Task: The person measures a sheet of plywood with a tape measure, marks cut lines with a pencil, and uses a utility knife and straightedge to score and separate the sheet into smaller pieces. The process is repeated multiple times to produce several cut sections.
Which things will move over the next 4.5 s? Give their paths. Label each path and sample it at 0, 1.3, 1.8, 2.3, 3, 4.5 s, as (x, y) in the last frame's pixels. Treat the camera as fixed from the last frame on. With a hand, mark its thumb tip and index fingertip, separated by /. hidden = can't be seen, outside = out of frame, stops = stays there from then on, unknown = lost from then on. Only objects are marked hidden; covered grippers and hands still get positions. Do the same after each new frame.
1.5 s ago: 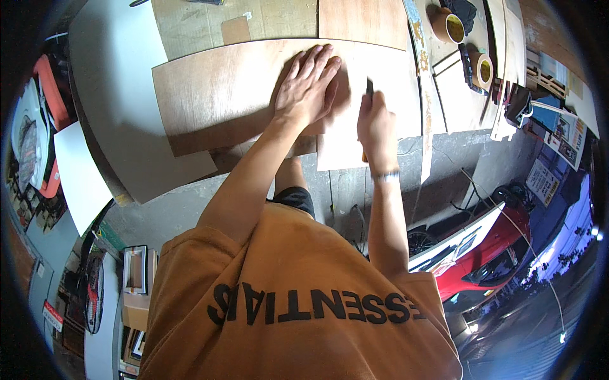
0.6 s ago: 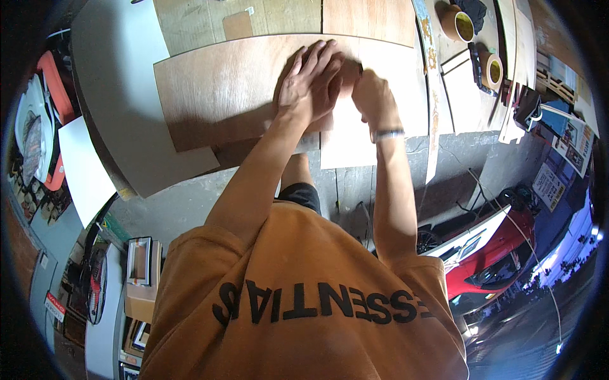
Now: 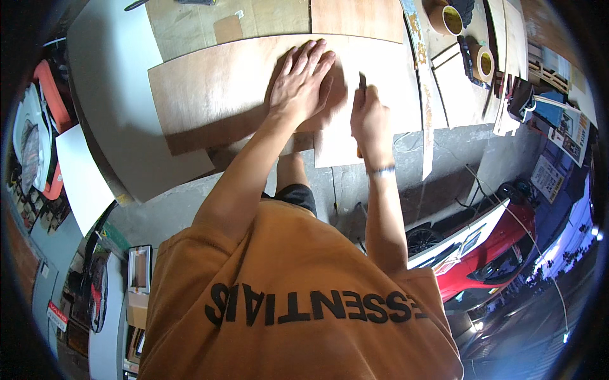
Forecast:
large plywood sheet: (255, 89) (255, 89) (255, 89) (255, 89) (255, 89) (234, 103)
yellow utility knife: (362, 97) (349, 150) (352, 36) (351, 36) (350, 136) (405, 96)
left hand: (328, 77)/(329, 55) (331, 68)/(329, 44) (327, 72)/(326, 52) (332, 70)/(327, 49) (329, 69)/(328, 46) (138, 146)/(137, 148)
right hand: (356, 94)/(361, 101) (347, 153)/(352, 159) (350, 41)/(355, 46) (351, 42)/(354, 48) (348, 138)/(352, 143) (381, 96)/(392, 88)

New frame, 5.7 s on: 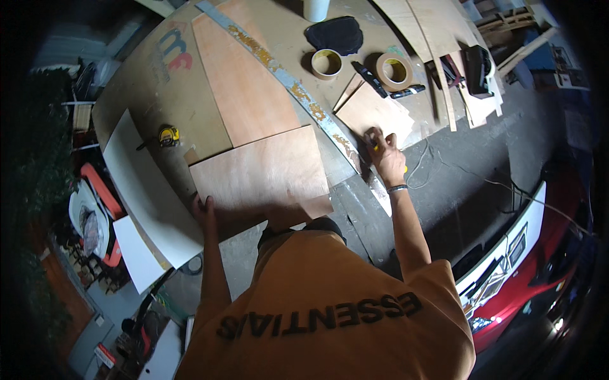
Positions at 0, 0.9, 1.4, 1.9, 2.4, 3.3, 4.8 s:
large plywood sheet: (262, 179) (261, 182) (261, 182) (261, 182) (260, 181) (246, 179) (255, 178)
yellow utility knife: (383, 152) (354, 96) stops
yellow and black tape measure: (168, 136) (168, 136) (168, 139) (169, 137) (169, 137) hidden (184, 201)
yellow pencil: hidden hidden (323, 114) (321, 104) (229, 130) hidden (342, 126)
long worn metal straightedge: (303, 97) (311, 106) (321, 102) (318, 111) stops
left hand: (210, 197)/(200, 193) (185, 193)/(176, 197) (182, 142)/(157, 137) (175, 159)/(167, 161) (256, 213)/(260, 211) (237, 137)/(236, 136) (193, 192)/(171, 196)
right hand: (369, 148)/(376, 130) (341, 150)/(348, 135) (353, 140)/(357, 132) (328, 116)/(337, 118) (222, 128)/(217, 111) (385, 73)/(390, 70) (339, 125)/(333, 121)

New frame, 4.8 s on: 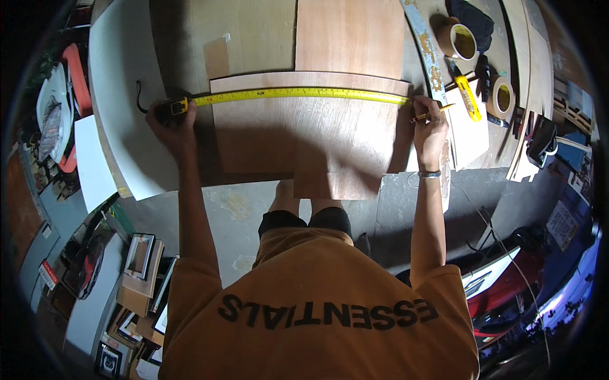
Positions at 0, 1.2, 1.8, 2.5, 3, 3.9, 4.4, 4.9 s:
yellow and black tape measure: (173, 110) (165, 117) (165, 117) (167, 117) (173, 146) (175, 143) (176, 144) (192, 132)
yellow pencil: (433, 112) (381, 109) (381, 109) (402, 120) (376, 162) (374, 156) (466, 169) (501, 118)
left hand: (194, 103)/(159, 100) (190, 104)/(152, 107) (189, 104)/(152, 108) (190, 108)/(153, 110) (192, 139)/(156, 140) (193, 136)/(157, 138) (194, 135)/(160, 136) (212, 123)/(174, 116)
right hand: (426, 108)/(421, 99) (365, 100)/(356, 98) (364, 97)/(356, 98) (391, 111)/(385, 111) (361, 144)/(355, 141) (359, 137)/(351, 135) (458, 149)/(447, 145) (462, 100)/(472, 91)

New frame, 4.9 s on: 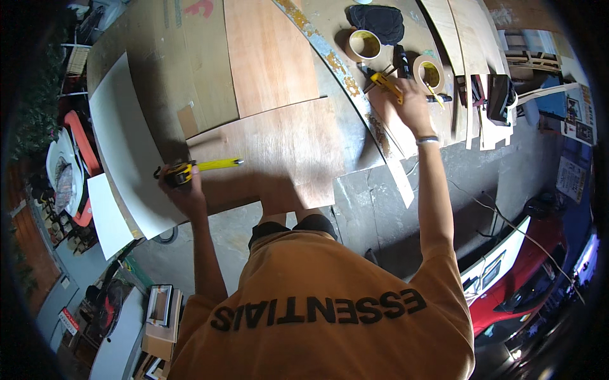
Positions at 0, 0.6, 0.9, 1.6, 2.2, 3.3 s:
yellow utility knife: (384, 84) (401, 176) (397, 176) (296, 229) (288, 237) (283, 239)
yellow and black tape measure: (179, 174) (336, 38) (360, 17) hidden hidden hidden
long worn metal straightedge: (350, 85) (346, 83) (337, 79) (272, 108) (277, 133) (275, 135)
left hand: (194, 167)/(166, 165) (343, 55)/(329, 24) (283, 69)/(268, 50) (256, 189)/(248, 156) (279, 172)/(275, 124) (276, 176)/(272, 127)
right hand: (392, 94)/(400, 83) (391, 172)/(400, 159) (386, 180)/(390, 165) (288, 228)/(303, 220) (279, 234)/(295, 227) (276, 236)/(293, 222)

